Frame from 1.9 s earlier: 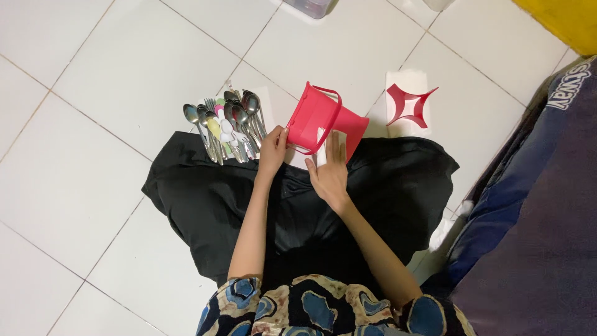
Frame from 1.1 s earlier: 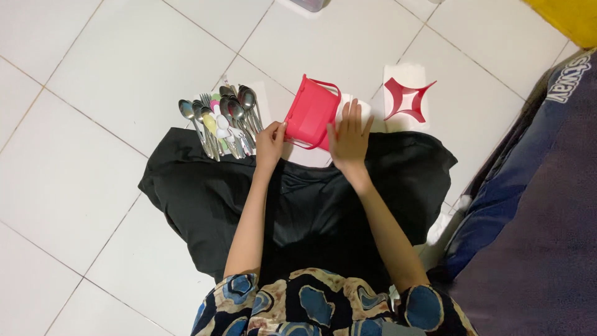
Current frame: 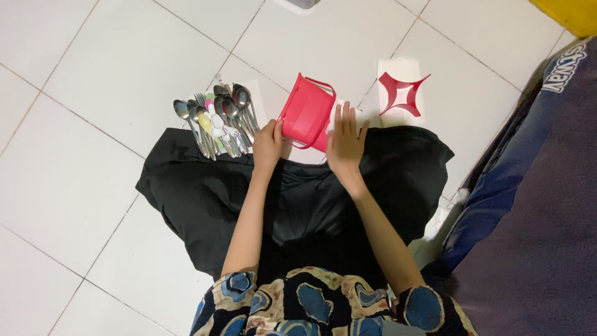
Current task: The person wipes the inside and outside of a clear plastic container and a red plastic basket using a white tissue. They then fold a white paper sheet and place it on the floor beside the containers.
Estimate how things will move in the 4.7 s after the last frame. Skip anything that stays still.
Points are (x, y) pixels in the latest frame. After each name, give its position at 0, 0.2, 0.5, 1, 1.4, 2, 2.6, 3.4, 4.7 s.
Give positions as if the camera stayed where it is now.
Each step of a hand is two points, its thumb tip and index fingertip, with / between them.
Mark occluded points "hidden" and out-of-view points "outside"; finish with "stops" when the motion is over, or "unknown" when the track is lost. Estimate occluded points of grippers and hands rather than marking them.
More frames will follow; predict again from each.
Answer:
red plastic basket with handle: (316, 115) (317, 115) (317, 115) (315, 112) (318, 118) (311, 127) (304, 119) (301, 136) (302, 134)
white tissue: (344, 115) (337, 124) (335, 132) (348, 105) (349, 106) (345, 120) (340, 133) (310, 123) (299, 142)
left hand: (282, 121)/(279, 135) (283, 119)/(280, 131) (283, 119)/(282, 127) (284, 121)/(285, 126) (283, 121)/(283, 119) (309, 90)/(304, 100) (301, 97)/(302, 106) (260, 98)/(274, 119) (256, 93)/(270, 116)
right hand: (332, 131)/(338, 105) (329, 141)/(335, 119) (324, 153)/(331, 132) (334, 115)/(341, 94) (350, 105)/(347, 108) (346, 124)/(342, 128) (345, 144)/(344, 132) (301, 143)/(303, 114) (292, 161)/(290, 134)

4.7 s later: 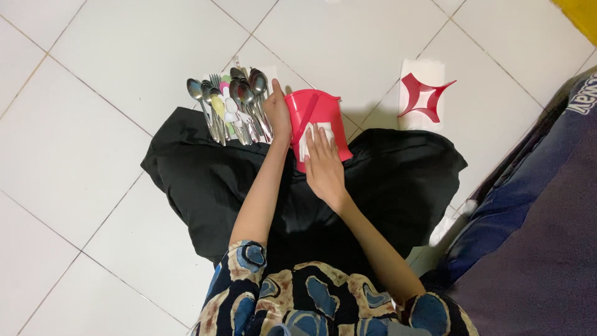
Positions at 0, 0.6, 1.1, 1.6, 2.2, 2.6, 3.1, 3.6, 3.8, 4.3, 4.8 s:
red plastic basket with handle: (317, 128) (314, 129) (319, 136) (326, 138) (335, 129) (337, 115) stops
white tissue: (315, 137) (337, 135) (357, 113) (352, 113) (333, 112) (328, 121) (324, 117) (344, 93) (339, 107) (353, 110) (339, 139)
left hand: (274, 81)/(286, 106) (278, 80)/(288, 106) (279, 78)/(286, 105) (280, 76)/(297, 91) (321, 112)/(312, 104) (309, 104)/(302, 108) (294, 109)/(296, 118) (292, 104)/(298, 116) (292, 104)/(298, 115) (290, 107)/(296, 116) (288, 104)/(295, 111)
right hand: (305, 155)/(307, 128) (326, 150)/(342, 125) (353, 125)/(360, 94) (357, 114)/(346, 114) (340, 113)/(333, 106) (332, 138)/(323, 115) (309, 135)/(314, 110) (329, 103)/(341, 81) (323, 121)/(337, 97) (335, 119)/(359, 98) (313, 152)/(340, 130)

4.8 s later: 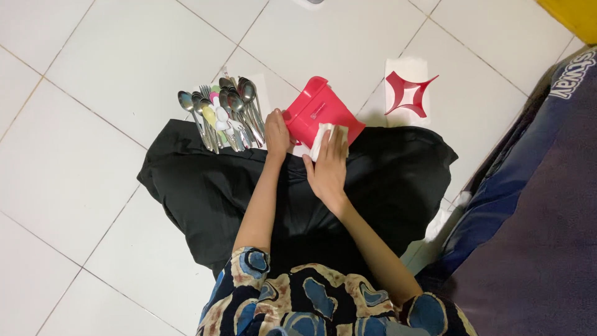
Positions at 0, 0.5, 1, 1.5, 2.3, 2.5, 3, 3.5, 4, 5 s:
red plastic basket with handle: (322, 117) (319, 119) (321, 121) (321, 121) (324, 116) (323, 119) (319, 122) (316, 125) (314, 125) (310, 129)
white tissue: (327, 139) (350, 122) (352, 111) (351, 111) (313, 123) (321, 112) (321, 109) (318, 117) (324, 125) (337, 146)
left hand: (277, 108)/(285, 116) (276, 112)/(285, 122) (282, 113)/(282, 111) (328, 92)/(321, 97) (282, 93)/(292, 118) (281, 95)/(289, 121) (274, 97)/(285, 120) (263, 100)/(280, 123) (268, 100)/(283, 122) (262, 105)/(278, 127)
right hand: (304, 153)/(328, 130) (326, 132)/(350, 114) (349, 123)/(348, 108) (356, 108)/(352, 109) (302, 144)/(303, 119) (304, 129)/(313, 103) (309, 123)/(312, 99) (309, 136)/(309, 110) (313, 144)/(315, 119) (330, 162)/(328, 141)

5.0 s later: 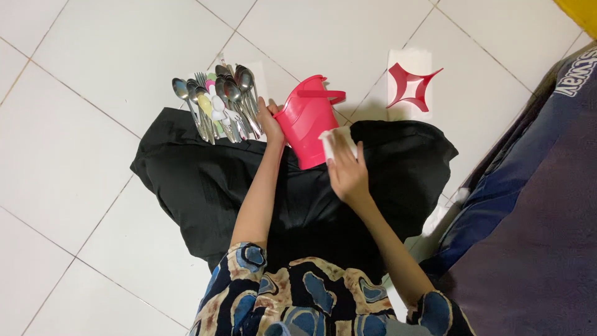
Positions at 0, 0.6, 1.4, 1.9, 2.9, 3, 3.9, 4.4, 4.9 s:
white tissue: (337, 142) (330, 118) (325, 100) (316, 103) (299, 115) (309, 112) (302, 137) (338, 127) (359, 116)
left hand: (260, 97)/(276, 119) (261, 92)/(273, 115) (257, 97)/(273, 110) (305, 80)/(301, 92) (268, 90)/(272, 112) (267, 91)/(272, 113) (260, 96)/(267, 113) stops
right hand: (329, 159)/(328, 137) (322, 123)/(327, 113) (318, 105)/(325, 100) (314, 117)/(312, 100) (292, 138)/(287, 111) (301, 131)/(296, 107) (294, 160)/(291, 138) (325, 142)/(335, 118) (364, 117)/(356, 120)

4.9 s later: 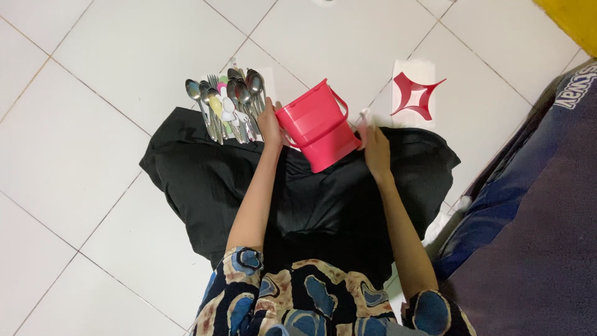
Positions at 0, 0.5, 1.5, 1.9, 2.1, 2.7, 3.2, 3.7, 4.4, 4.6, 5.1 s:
red plastic basket with handle: (318, 126) (316, 127) (315, 97) (315, 104) (316, 105) (317, 105) (315, 119) (316, 121) (304, 126) stops
white tissue: (364, 121) (333, 79) (357, 99) (355, 106) (358, 109) (344, 134) (363, 117) (357, 132) (327, 85) (290, 101) (287, 90)
left hand: (269, 100)/(279, 115) (272, 114)/(283, 116) (280, 101)/(269, 81) (282, 110)/(272, 88) (279, 106)/(271, 88) (273, 89)/(284, 84) (274, 111)/(273, 106) (281, 110)/(283, 100) (265, 114)/(266, 105) (271, 94)/(279, 85) (264, 95)/(288, 100)
right hand: (369, 122)/(360, 125) (335, 81)/(336, 91) (361, 98)/(355, 91) (359, 102)/(355, 95) (364, 101)/(360, 94) (354, 128)/(347, 124) (373, 110)/(367, 107) (359, 140)/(346, 133) (334, 98)/(328, 78) (305, 103)/(284, 95) (289, 96)/(281, 86)

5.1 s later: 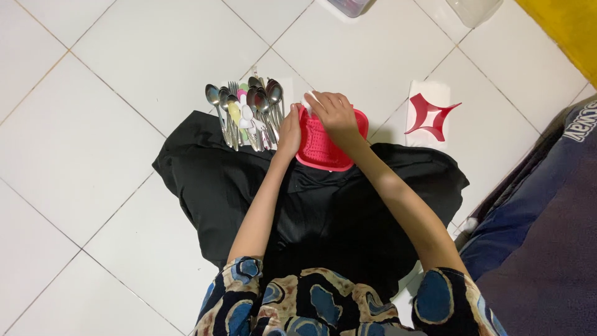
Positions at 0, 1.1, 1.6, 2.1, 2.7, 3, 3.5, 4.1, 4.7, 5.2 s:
red plastic basket with handle: (330, 136) (330, 137) (335, 136) (336, 133) (337, 132) (339, 131) (340, 130) stops
white tissue: (312, 101) (330, 101) (367, 104) (356, 107) (363, 113) (368, 114) (367, 140) (327, 161) (327, 133) (310, 115)
left hand: (291, 104)/(311, 111) (295, 103)/(318, 109) (297, 103)/(317, 109) (309, 104)/(317, 109) (308, 103)/(317, 111) (308, 102)/(317, 111) (306, 102)/(316, 109) (307, 101)/(318, 108) (301, 103)/(318, 105) (304, 106)/(321, 101)
right hand: (313, 107)/(306, 96) (331, 107)/(332, 91) (367, 105)/(371, 91) (355, 105)/(361, 94) (371, 122)/(363, 107) (366, 129)/(363, 118) (349, 159)/(356, 153) (327, 162)/(326, 155) (327, 138)/(328, 126) (312, 125)/(314, 112)

